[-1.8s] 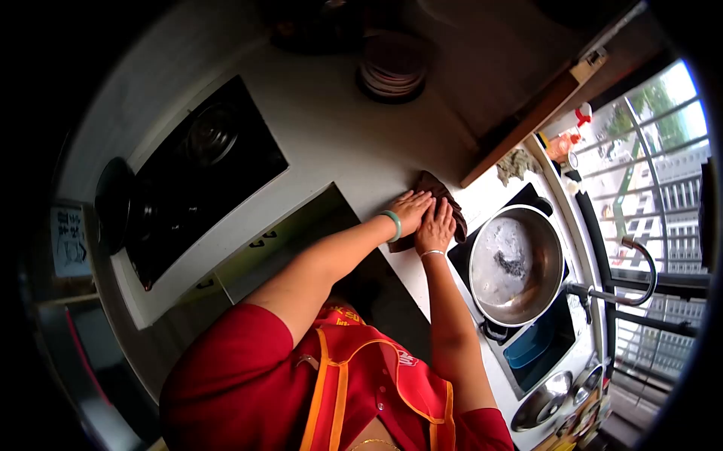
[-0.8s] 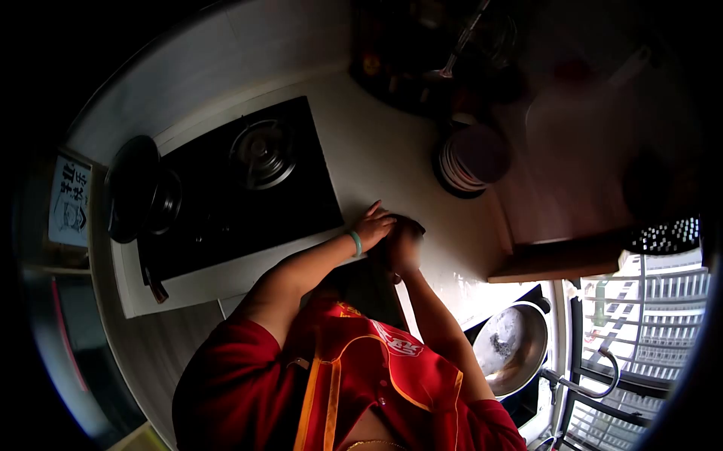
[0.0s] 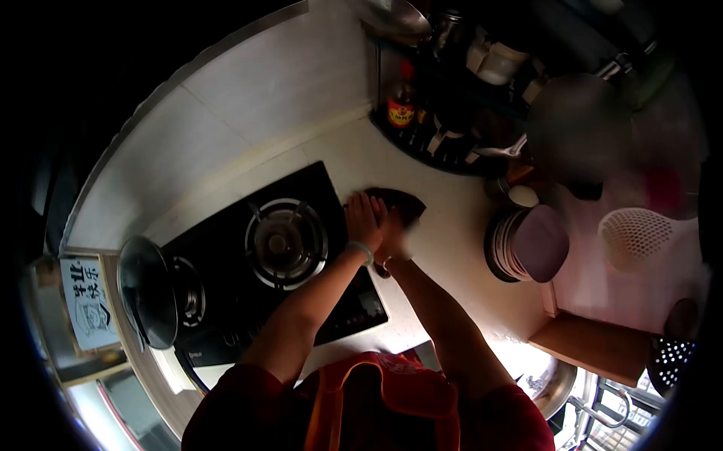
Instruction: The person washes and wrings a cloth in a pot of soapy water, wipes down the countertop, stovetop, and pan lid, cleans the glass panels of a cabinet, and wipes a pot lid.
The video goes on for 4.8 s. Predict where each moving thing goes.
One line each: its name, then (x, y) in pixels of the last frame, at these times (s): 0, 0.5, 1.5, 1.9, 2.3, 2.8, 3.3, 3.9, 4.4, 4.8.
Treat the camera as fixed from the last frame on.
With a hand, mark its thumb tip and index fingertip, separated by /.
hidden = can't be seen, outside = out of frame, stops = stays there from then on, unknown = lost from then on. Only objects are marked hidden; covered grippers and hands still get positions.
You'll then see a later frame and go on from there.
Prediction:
brown cloth: (392, 211) (369, 149) (512, 381) (491, 337) (458, 206) (464, 208) (517, 295) (506, 367) (563, 330) (571, 314)
left hand: (382, 213)/(362, 193) (369, 139)/(356, 121) (505, 388)/(516, 369) (481, 347)/(487, 323) (465, 212)/(463, 194) (462, 227)/(467, 207) (512, 311)/(520, 291) (493, 383)/(511, 364) (558, 346)/(564, 329) (574, 321)/(581, 306)
right hand: (362, 234)/(365, 204) (355, 163)/(357, 133) (492, 381)/(512, 373) (464, 344)/(481, 329) (443, 215)/(457, 194) (446, 230)/(464, 210) (493, 309)/(514, 293) (487, 373)/(506, 366) (553, 331)/(565, 321) (570, 319)/(579, 309)

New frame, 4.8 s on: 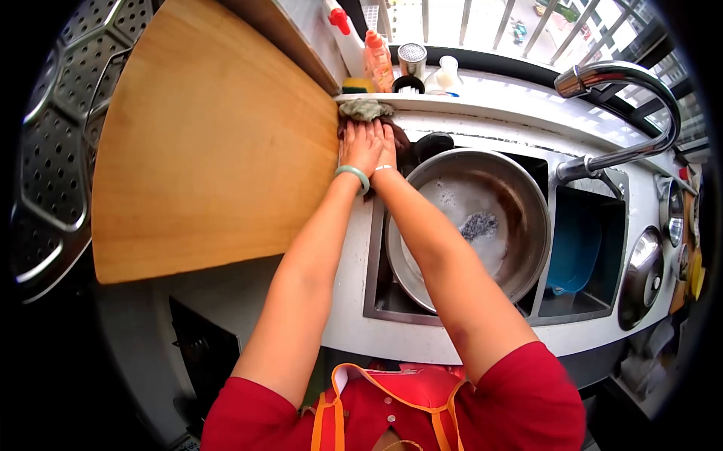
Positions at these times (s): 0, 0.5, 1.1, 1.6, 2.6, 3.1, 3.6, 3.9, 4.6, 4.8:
brown cloth: (378, 138) (370, 232) (417, 326) (555, 329) (543, 275) (412, 235) stops
steel wool scrubber: (477, 227) (477, 227) (477, 227) (477, 227) (477, 227) (477, 227) (491, 226) (496, 246) (528, 145) (544, 144)
left hand: (378, 141)/(364, 121) (365, 272)/(351, 247) (421, 374)/(400, 348) (549, 373)/(552, 344) (517, 302)/(507, 278) (423, 267)/(396, 254) (438, 267)/(416, 251) (461, 272)/(444, 260) (460, 275)/(443, 265) (422, 254)/(419, 254)
right hand: (360, 153)/(358, 130) (340, 272)/(339, 248) (396, 365)/(397, 345) (536, 358)/(546, 341) (580, 290)/(569, 288) (431, 234)/(427, 217) (490, 232)/(493, 214) (511, 257)/(504, 253) (545, 152)/(540, 137) (448, 251)/(430, 232)

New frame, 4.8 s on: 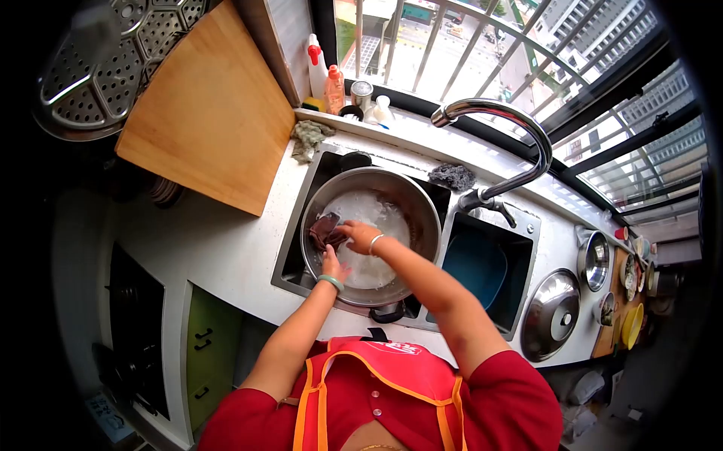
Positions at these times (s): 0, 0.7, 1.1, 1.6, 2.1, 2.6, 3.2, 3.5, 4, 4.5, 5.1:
brown cloth: (328, 231) (337, 248) (330, 241) (347, 233) (332, 243) (331, 252) (345, 253) (342, 249) (342, 253) (345, 248) (344, 258)
left hand: (330, 245)/(330, 248) (323, 233)/(342, 238) (340, 231)/(354, 232) (329, 238)/(332, 240) (331, 230)/(346, 232) (343, 231)/(357, 230) (334, 245)/(327, 245) (333, 235)/(346, 240) (338, 235)/(350, 236) (344, 239)/(347, 238) (347, 249)/(350, 248)
right hand: (350, 244)/(339, 227) (329, 268)/(334, 262) (326, 239)/(332, 239) (355, 228)/(359, 211) (333, 251)/(336, 246) (331, 229)/(336, 237) (357, 251)/(359, 248) (331, 256)/(336, 262) (343, 230)/(347, 235) (346, 263)/(353, 258) (345, 273)/(348, 263)

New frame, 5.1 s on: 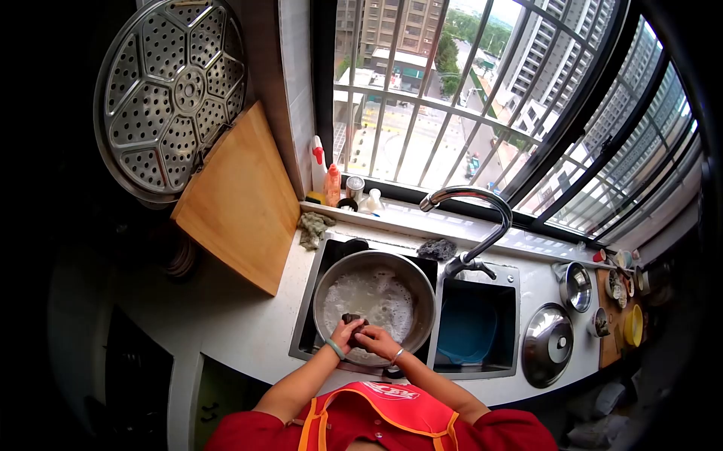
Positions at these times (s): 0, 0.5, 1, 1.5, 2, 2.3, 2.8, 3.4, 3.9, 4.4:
brown cloth: (355, 327) (371, 319) (396, 332) (389, 334) (387, 329) (377, 339) (375, 335) (405, 348) (390, 343) (379, 334)
left hand: (358, 318)/(359, 318) (369, 314)/(352, 306) (409, 346)/(405, 322) (394, 330)/(384, 324) (376, 314)/(377, 320) (372, 315)/(384, 332) (364, 321)/(368, 321) (404, 329)/(402, 324) (389, 325)/(389, 319) (380, 324)/(369, 317)
right hand: (360, 336)/(360, 329) (385, 319)/(364, 320) (394, 308)/(378, 310) (380, 317)/(383, 327) (377, 308)/(377, 321) (375, 316)/(379, 322) (381, 323)/(378, 318) (412, 320)/(380, 328) (385, 364)/(385, 358) (383, 351)/(382, 338)

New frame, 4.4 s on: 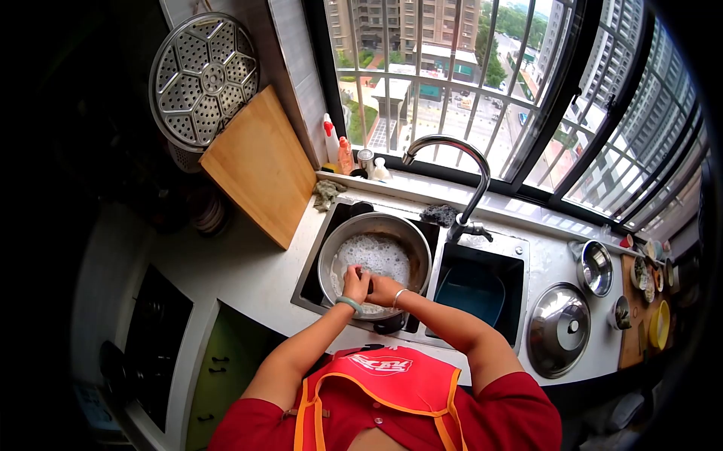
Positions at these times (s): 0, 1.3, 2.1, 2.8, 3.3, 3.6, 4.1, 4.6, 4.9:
brown cloth: (366, 282) (363, 278) (361, 270) (361, 283) (359, 286) (344, 283) (204, 318) (195, 368) (180, 354)
left hand: (369, 272)/(361, 267) (360, 283)/(361, 275) (373, 276)/(367, 279) (356, 268)/(354, 267) (344, 277)/(348, 276) (333, 280)/(340, 272) (193, 326)/(188, 316) (187, 378)/(187, 378) (171, 360)/(168, 357)
right hand: (365, 296)/(368, 286) (369, 283)/(367, 274) (362, 266)/(359, 257) (364, 295)/(365, 270) (362, 281)/(361, 278) (348, 274)/(344, 269) (199, 305)/(199, 303) (186, 360)/(190, 354) (173, 323)/(173, 317)

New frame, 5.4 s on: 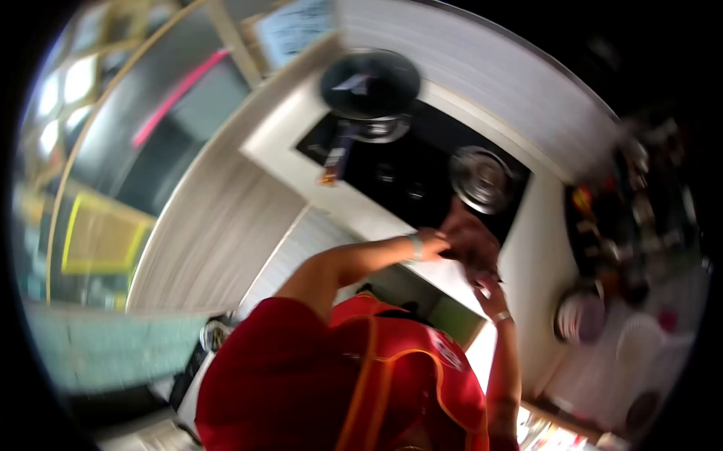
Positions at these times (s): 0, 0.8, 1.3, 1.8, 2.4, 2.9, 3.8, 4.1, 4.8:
brown cloth: (471, 242) (507, 224) (527, 169) (504, 211) (450, 188) (441, 147) (472, 134) (500, 149) (515, 218)
left hand: (439, 258)/(448, 249) (492, 231)/(503, 215) (522, 198)/(525, 177) (485, 241)/(491, 222) (450, 188)/(444, 170) (452, 145)/(440, 133) (470, 142)/(469, 141) (504, 150)/(494, 152) (503, 235)/(508, 230)
right hand: (479, 287)/(483, 278) (502, 221)/(514, 210) (515, 169)/(514, 161) (496, 221)/(505, 207) (430, 194)/(432, 178) (433, 142)/(443, 132) (474, 139)/(478, 145) (505, 156)/(501, 158) (495, 242)/(496, 237)

